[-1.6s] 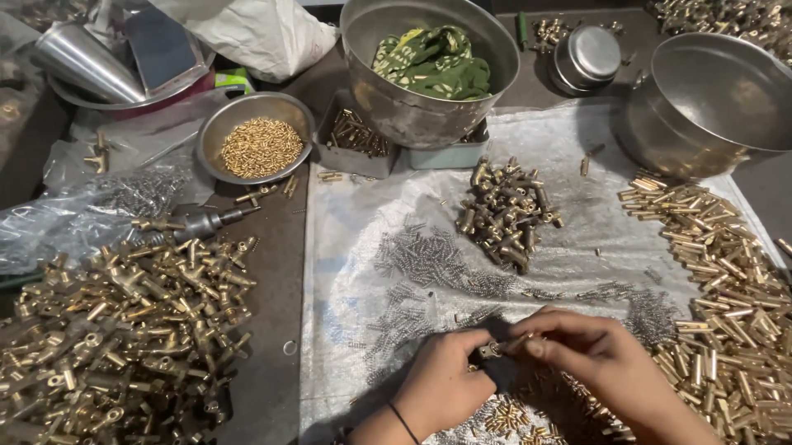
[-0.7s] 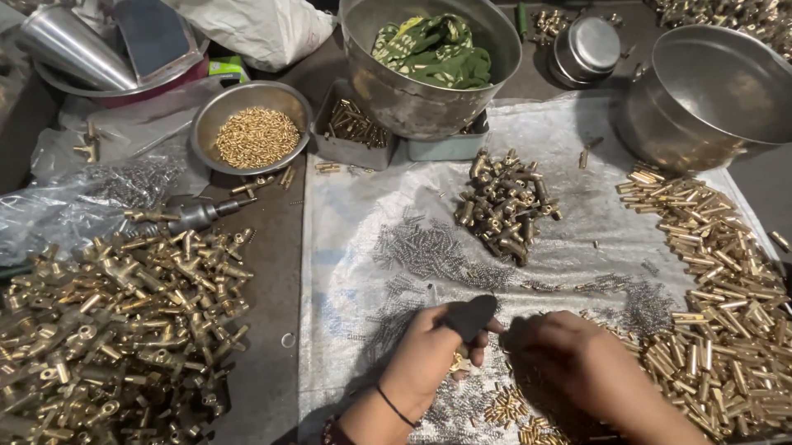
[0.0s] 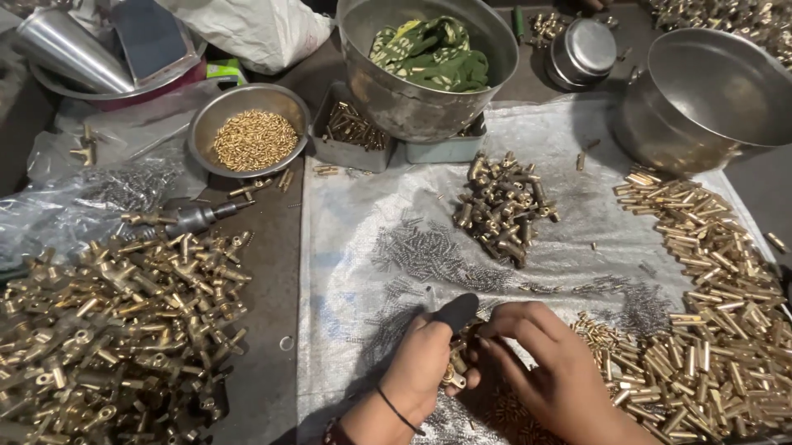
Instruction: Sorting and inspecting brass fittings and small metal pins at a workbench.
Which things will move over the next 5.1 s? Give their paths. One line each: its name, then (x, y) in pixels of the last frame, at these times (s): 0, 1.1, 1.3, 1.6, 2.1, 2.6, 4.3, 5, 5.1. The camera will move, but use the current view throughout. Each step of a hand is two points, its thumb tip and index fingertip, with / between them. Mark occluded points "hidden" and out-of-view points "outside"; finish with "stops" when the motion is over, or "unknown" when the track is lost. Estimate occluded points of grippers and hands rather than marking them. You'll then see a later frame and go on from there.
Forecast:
brass valve fitting: hidden (461, 346) (450, 307) (472, 320) (470, 322) (479, 347) (494, 338) (495, 345) (492, 388)
left hand: (465, 306)/(479, 333) (460, 301)/(481, 323) (471, 312)/(482, 315) (490, 337)/(499, 320) (489, 331)/(494, 328) (502, 349)/(496, 325) (512, 349)/(513, 339) (517, 364)/(520, 365) (512, 353)/(521, 361)
right hand: (490, 349)/(491, 331) (523, 300)/(509, 266) (523, 259)/(515, 245) (506, 266)/(502, 249) (521, 272)/(523, 251) (507, 345)/(506, 329) (673, 290)/(664, 276) (529, 357)/(517, 333) (531, 360)/(519, 335)

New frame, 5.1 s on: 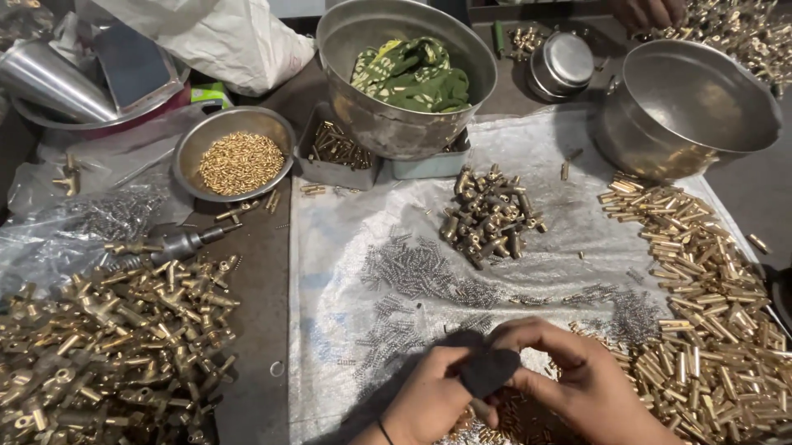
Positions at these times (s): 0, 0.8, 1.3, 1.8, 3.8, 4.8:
brass valve fitting: (480, 403) (461, 372) (456, 372) (468, 352) hidden hidden
left hand: (499, 366)/(509, 374) (467, 321)/(484, 358) (456, 324)/(474, 337) (450, 315)/(484, 348) (562, 339)/(549, 317) (515, 334)/(506, 323)
right hand: (518, 374)/(506, 348) (535, 335)/(537, 313) (480, 368)/(480, 345) (515, 369)/(513, 356) unknown

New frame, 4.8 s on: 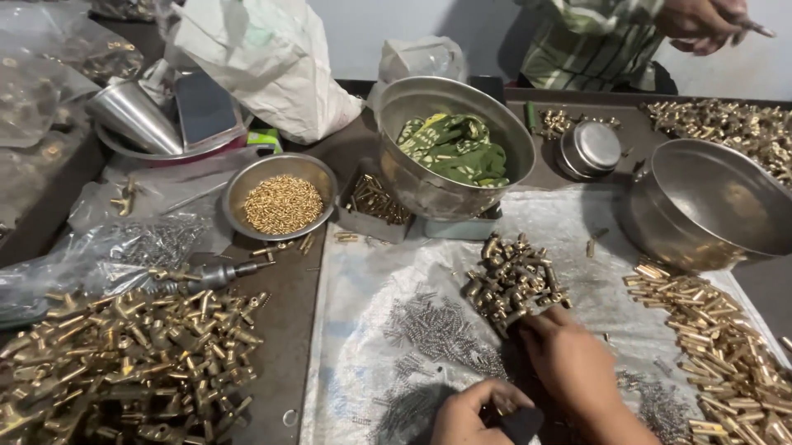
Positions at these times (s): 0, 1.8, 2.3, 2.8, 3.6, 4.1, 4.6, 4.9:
brass valve fitting: hidden (513, 425) (501, 419) outside (507, 434) (508, 442) (489, 429) (484, 429)
cylindrical brass pin: hidden hidden hidden hidden (540, 398) (520, 433) hidden hidden
left hand: (528, 418)/(519, 405) (526, 443)/(525, 415) (520, 431)/(510, 417) outside/(528, 436) outside/(515, 433) outside (494, 413)/(505, 435) (480, 406)/(490, 403)

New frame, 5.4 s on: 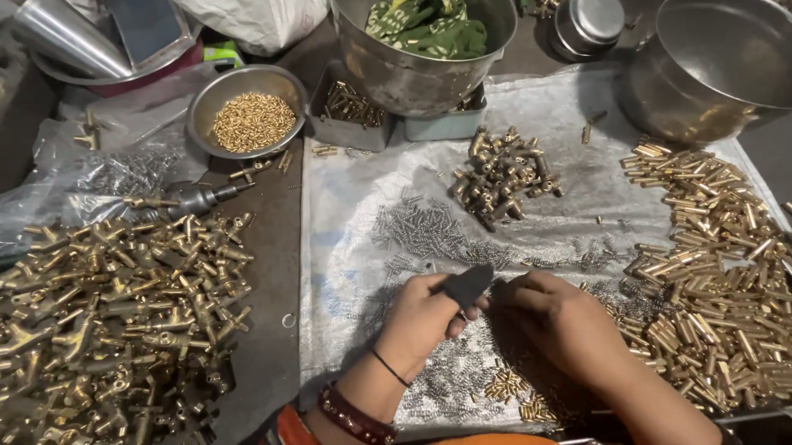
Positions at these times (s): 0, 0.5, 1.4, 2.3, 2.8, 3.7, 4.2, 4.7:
brass valve fitting: (466, 309) (457, 310) (464, 307) (496, 233) hidden hidden hidden hidden
left hand: (470, 280)/(480, 303) (465, 271)/(473, 312) (464, 268)/(480, 298) (472, 278)/(480, 274) (482, 295)/(479, 280) (488, 287)/(483, 278) (488, 290)/(481, 284) (485, 308)/(483, 289)
right hand: (513, 324)/(502, 298) (500, 323)/(493, 300) (504, 285)/(499, 270) (526, 241)/(526, 224) (504, 288)/(499, 254) (519, 332)/(514, 305) (542, 338)/(530, 309) (527, 267)/(528, 249)

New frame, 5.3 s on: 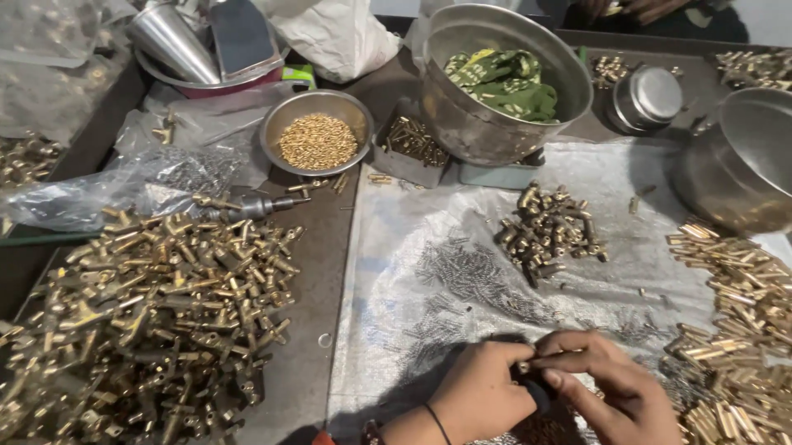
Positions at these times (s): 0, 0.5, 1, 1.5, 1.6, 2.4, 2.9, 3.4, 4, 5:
brass valve fitting: (522, 368) (533, 365) (534, 360) (528, 353) (531, 357) (526, 358) (545, 383) (544, 384) (527, 385) (508, 374)
cylindrical brass pin: hidden hidden hidden hidden (592, 330) (589, 353) (554, 364) (556, 375) hidden hidden
left hand: (544, 386)/(536, 374) (546, 380)/(534, 359) (531, 384)/(535, 360) (539, 375)/(524, 360) (531, 379)/(531, 359) (524, 389)/(534, 362) (537, 404)/(543, 381) (546, 406)/(542, 391) (536, 366)/(540, 388) (505, 337)/(511, 360)
right hand: (564, 379)/(556, 365) (693, 360)/(697, 345) (570, 360)/(568, 352) (577, 370)/(573, 342) (595, 355)/(586, 325) (600, 360)/(592, 345) (578, 356)/(566, 342) (573, 367)/(561, 357) (595, 369)/(591, 343) (536, 389)/(536, 371)

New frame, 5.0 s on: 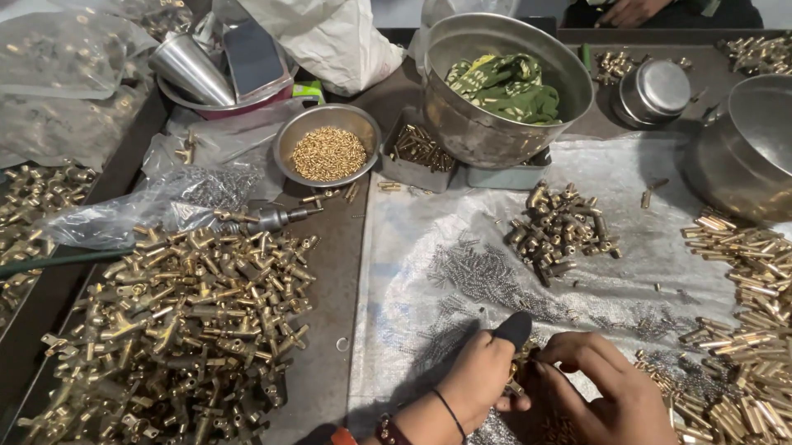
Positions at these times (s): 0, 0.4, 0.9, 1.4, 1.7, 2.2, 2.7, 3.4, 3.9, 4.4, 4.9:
brass valve fitting: (520, 366) (520, 388) hidden hidden hidden hidden hidden hidden hidden hidden hidden
brass valve fitting: hidden hidden hidden hidden (512, 332) (526, 342) (536, 367) (532, 359) (534, 350) (545, 377) hidden
left hand: (515, 329)/(522, 352) (531, 336)/(536, 366) (541, 338)/(547, 371) (538, 346)/(541, 340) (536, 346)/(539, 333) (536, 355)/(536, 318) (549, 382)/(542, 357) (559, 371)/(549, 360) (549, 361)/(534, 353) (561, 395)/(556, 380) (558, 381)/(563, 391)
right hand: (547, 378)/(546, 360) (543, 381)/(546, 365) (570, 277)/(575, 244) (592, 290)/(595, 278) (581, 308)/(581, 293) (570, 322)/(575, 301) (572, 373)/(569, 354) (668, 323)/(664, 304) (679, 329)/(679, 315) (583, 356)/(571, 349) (581, 382)/(571, 354)

